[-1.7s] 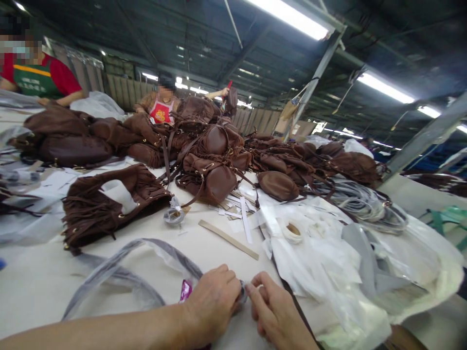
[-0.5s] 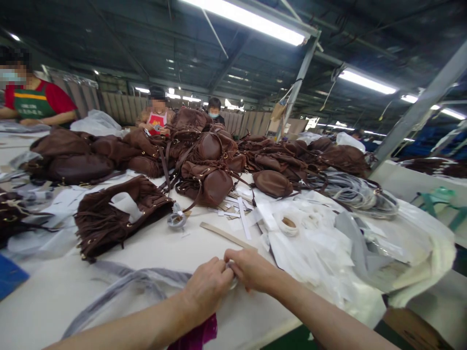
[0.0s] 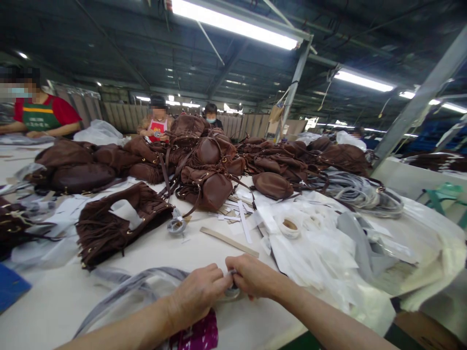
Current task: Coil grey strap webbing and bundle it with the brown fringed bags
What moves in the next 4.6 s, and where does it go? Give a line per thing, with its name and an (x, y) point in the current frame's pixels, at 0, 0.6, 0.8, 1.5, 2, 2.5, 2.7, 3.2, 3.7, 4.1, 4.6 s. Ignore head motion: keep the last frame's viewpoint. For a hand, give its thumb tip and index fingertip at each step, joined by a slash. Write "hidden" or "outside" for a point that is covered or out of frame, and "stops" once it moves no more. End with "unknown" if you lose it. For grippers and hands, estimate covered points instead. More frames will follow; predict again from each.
grey plastic-wrapped strap: (230, 288) (234, 271) (233, 276) (233, 277) (235, 273) (230, 261) (227, 273) (225, 262) (228, 269) (230, 282) (249, 277)
left hand: (215, 290)/(230, 288) (228, 281)/(236, 281) (223, 286)/(232, 282) (222, 286)/(230, 283) (226, 284)/(233, 278) (219, 280)/(228, 279) (214, 285)/(225, 280) (216, 284)/(227, 279) (226, 285)/(232, 282) (215, 310)/(217, 316) (82, 334)/outside
right hand: (239, 278)/(235, 280) (237, 268)/(230, 267) (239, 268)/(233, 274) (237, 266)/(232, 269) (239, 267)/(234, 267) (237, 262)/(232, 261) (233, 265)/(230, 264) (233, 262)/(228, 263) (233, 263)/(230, 265) (241, 265)/(237, 269) (255, 263)/(250, 265)

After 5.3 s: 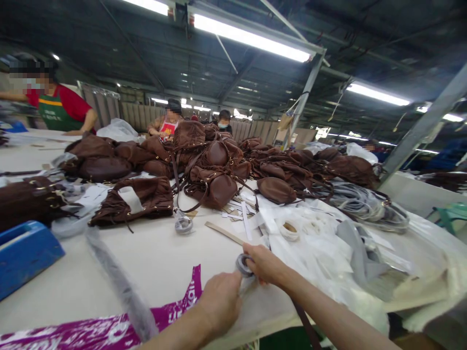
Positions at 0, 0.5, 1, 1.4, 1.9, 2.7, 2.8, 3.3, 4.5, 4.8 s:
grey plastic-wrapped strap: (244, 267) (240, 285) (237, 274) (238, 281) (234, 288) (238, 276) (236, 266) (233, 272) (221, 259) (221, 265)
brown fringed bag: (135, 201) (135, 201) (135, 201) (135, 201) (135, 201) (135, 201) (135, 201) (147, 199) (140, 208) (138, 210)
left hand: (230, 300)/(236, 293) (222, 284)/(233, 286) (227, 288)/(234, 289) (226, 289)/(231, 290) (209, 297)/(229, 288) (227, 281)/(230, 280) (229, 280)/(233, 282) (221, 279)/(225, 280) (213, 273)/(217, 273) (213, 275)/(218, 272)
right hand: (251, 261)/(246, 263) (241, 277)/(237, 274) (247, 272)/(243, 272) (240, 274)/(236, 271) (239, 281)/(237, 282) (240, 266)/(237, 266) (238, 262)/(235, 260) (234, 263)/(230, 257) (222, 254)/(218, 247) (223, 256)/(221, 256)

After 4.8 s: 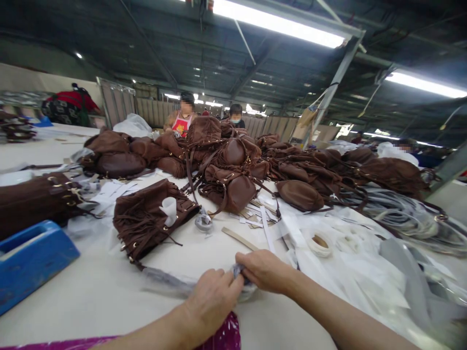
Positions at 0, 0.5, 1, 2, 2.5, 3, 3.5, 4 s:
grey plastic-wrapped strap: (242, 281) (232, 268) (221, 263) (209, 275) (206, 279) (206, 271) (196, 252) (199, 250)
brown fringed bag: (153, 217) (151, 222) (152, 224) (148, 228) (148, 229) (148, 229) (143, 226) (137, 223)
left hand: (234, 293)/(239, 290) (229, 288)/(235, 283) (218, 286)/(224, 274) (194, 293)/(211, 276) (192, 300)/(208, 273) (194, 294)/(203, 281) (183, 274)/(196, 272) (172, 271)/(186, 255)
right hand: (244, 270)/(241, 269) (237, 262)/(235, 262) (229, 259)/(226, 258) (215, 263)/(212, 261) (210, 263)/(209, 265) (222, 293)/(203, 273) (210, 261)/(203, 262) (210, 245)/(208, 247)

